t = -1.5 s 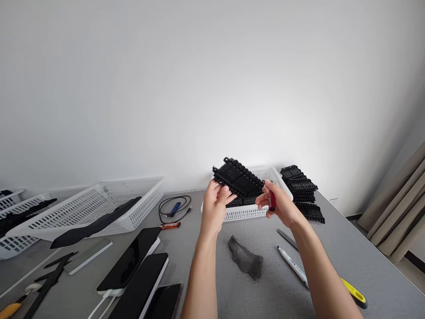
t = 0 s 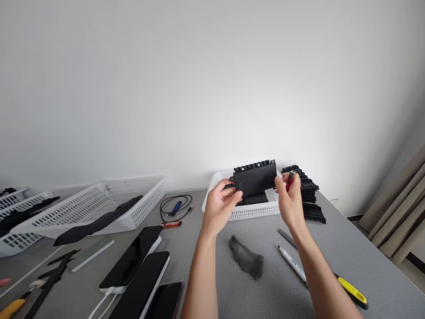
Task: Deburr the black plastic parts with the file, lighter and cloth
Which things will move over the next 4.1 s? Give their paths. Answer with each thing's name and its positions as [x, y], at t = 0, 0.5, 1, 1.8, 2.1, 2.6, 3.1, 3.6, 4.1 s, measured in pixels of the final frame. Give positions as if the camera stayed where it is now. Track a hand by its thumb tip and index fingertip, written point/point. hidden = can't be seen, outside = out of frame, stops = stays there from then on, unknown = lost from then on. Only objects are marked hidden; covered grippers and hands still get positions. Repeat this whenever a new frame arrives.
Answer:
black plastic part: [255, 178] [255, 176] [260, 180] [253, 178] [252, 179] [249, 179] [239, 173] [240, 174] [249, 188]
red lighter: [290, 181] [258, 209] [256, 209] [268, 201] [268, 202] [266, 202] [253, 229] [260, 243] [266, 255]
left hand: [245, 192]/[239, 184] [245, 193]/[238, 182] [246, 196]/[241, 187] [241, 189]/[236, 179] [240, 189]/[235, 179] [238, 188]/[233, 180] [232, 186]/[223, 179] [231, 186]/[223, 179] [230, 194]/[231, 189]
right hand: [278, 178]/[283, 182] [251, 196]/[255, 207] [253, 199]/[255, 208] [265, 187]/[268, 200] [267, 190]/[268, 199] [264, 184]/[262, 200] [253, 231]/[256, 241] [263, 246]/[259, 249] [266, 182]/[261, 179]

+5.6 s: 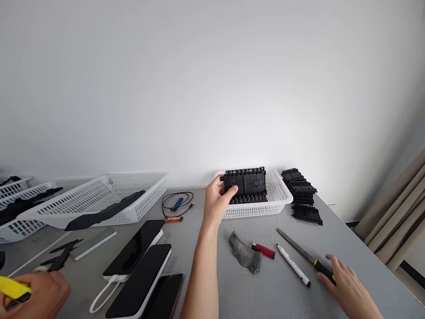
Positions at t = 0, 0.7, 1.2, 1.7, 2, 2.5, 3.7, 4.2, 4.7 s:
flat file with yellow and black handle: [312, 260] [316, 205] [262, 173] [253, 185] [252, 186] [257, 183] [255, 185] [265, 179] [264, 179]
right hand: [320, 267]/[322, 257] [324, 219]/[313, 227] [268, 177]/[269, 195] [257, 186]/[274, 198] [257, 185]/[274, 197] [261, 183]/[278, 195] [261, 184]/[279, 196] [268, 179]/[286, 193] [268, 180]/[286, 193]

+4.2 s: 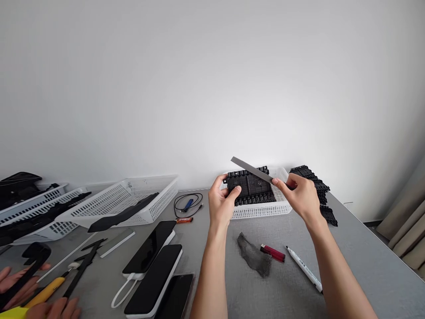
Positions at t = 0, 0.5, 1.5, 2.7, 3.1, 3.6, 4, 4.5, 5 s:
black plastic part: [248, 184] [249, 185] [248, 184] [256, 193] [258, 194] [255, 195] [244, 185] [255, 196] [247, 195]
flat file with yellow and black handle: [268, 179] [267, 179] [266, 178] [277, 170] [293, 169] [287, 172] [277, 177] [285, 172] [267, 174]
left hand: [243, 187]/[232, 176] [243, 186]/[233, 175] [242, 186]/[232, 175] [252, 193]/[243, 182] [250, 190]/[242, 178] [237, 178]/[241, 177] [224, 175]/[225, 176] [253, 190]/[249, 183] [244, 192]/[238, 180]
right hand: [272, 179]/[293, 193] [273, 179]/[293, 193] [271, 179]/[290, 193] [266, 181]/[275, 184] [272, 181]/[283, 190] [266, 182]/[276, 191] [262, 193]/[266, 192] [266, 185]/[270, 187] [270, 179]/[275, 195]

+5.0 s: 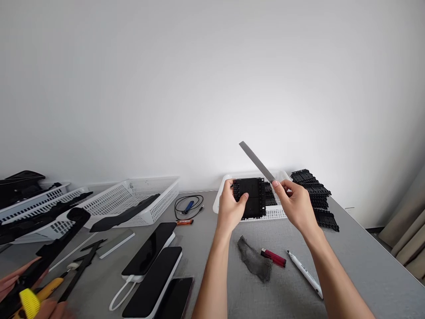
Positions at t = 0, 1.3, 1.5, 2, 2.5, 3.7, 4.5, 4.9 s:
black plastic part: [249, 198] [250, 197] [250, 197] [248, 196] [249, 195] [248, 195] [242, 193] [240, 189]
flat file with yellow and black handle: [270, 177] [258, 187] [258, 187] [258, 185] [262, 183] [254, 190] [262, 184] [266, 182]
left hand: [247, 194]/[241, 182] [249, 193]/[240, 181] [248, 193]/[238, 181] [246, 193]/[235, 181] [246, 192]/[235, 181] [246, 191]/[235, 180] [242, 190]/[229, 172] [236, 186]/[223, 180]
right hand: [273, 182]/[278, 198] [263, 188]/[272, 206] [263, 188]/[272, 205] [263, 187]/[274, 206] [268, 185]/[277, 203] [258, 191]/[272, 211] [268, 185]/[277, 202] [262, 191]/[266, 197]

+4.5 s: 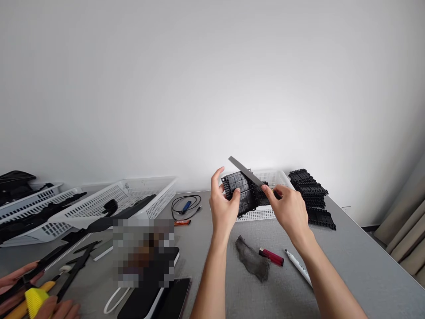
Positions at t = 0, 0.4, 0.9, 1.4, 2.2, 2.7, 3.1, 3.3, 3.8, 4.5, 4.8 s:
flat file with yellow and black handle: [259, 183] [264, 182] [271, 178] [280, 176] [259, 187] [259, 186] [251, 193] [265, 183] [271, 179] [261, 185] [272, 178]
left hand: [239, 190]/[226, 172] [233, 186]/[220, 179] [247, 192]/[241, 187] [244, 194]/[234, 182] [243, 191]/[233, 178] [242, 192]/[232, 180] [244, 193]/[233, 182] [241, 191]/[229, 180] [241, 191]/[229, 180] [244, 191]/[232, 180] [240, 192]/[229, 180]
right hand: [266, 185]/[274, 201] [260, 191]/[264, 196] [264, 187]/[269, 195] [270, 184]/[277, 193] [263, 188]/[284, 202] [263, 187]/[284, 202] [257, 192]/[277, 205] [268, 185]/[289, 200] [273, 182]/[294, 198] [268, 184]/[286, 200] [274, 180]/[294, 197]

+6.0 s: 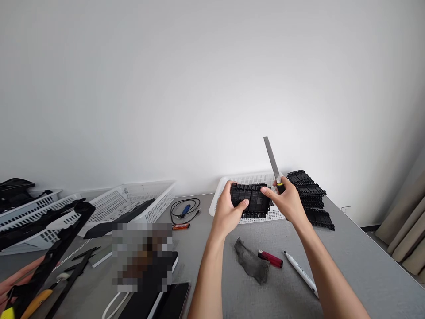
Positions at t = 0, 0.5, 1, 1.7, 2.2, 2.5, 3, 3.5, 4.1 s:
black plastic part: [251, 200] [250, 199] [252, 199] [256, 210] [241, 195] stops
flat file with yellow and black handle: [277, 175] [271, 182] [276, 181] [269, 184] [262, 181] [251, 190] [253, 190] [255, 187] [252, 190]
left hand: [246, 200]/[241, 188] [249, 192]/[240, 183] [236, 185]/[234, 182] [254, 202]/[254, 195] [237, 191]/[229, 181] [239, 191]/[232, 179] [236, 191]/[229, 180] stops
right hand: [262, 188]/[275, 189] [262, 189]/[269, 198] [265, 188]/[271, 195] [261, 197]/[264, 197] [264, 186]/[263, 201] [255, 193]/[264, 212] stops

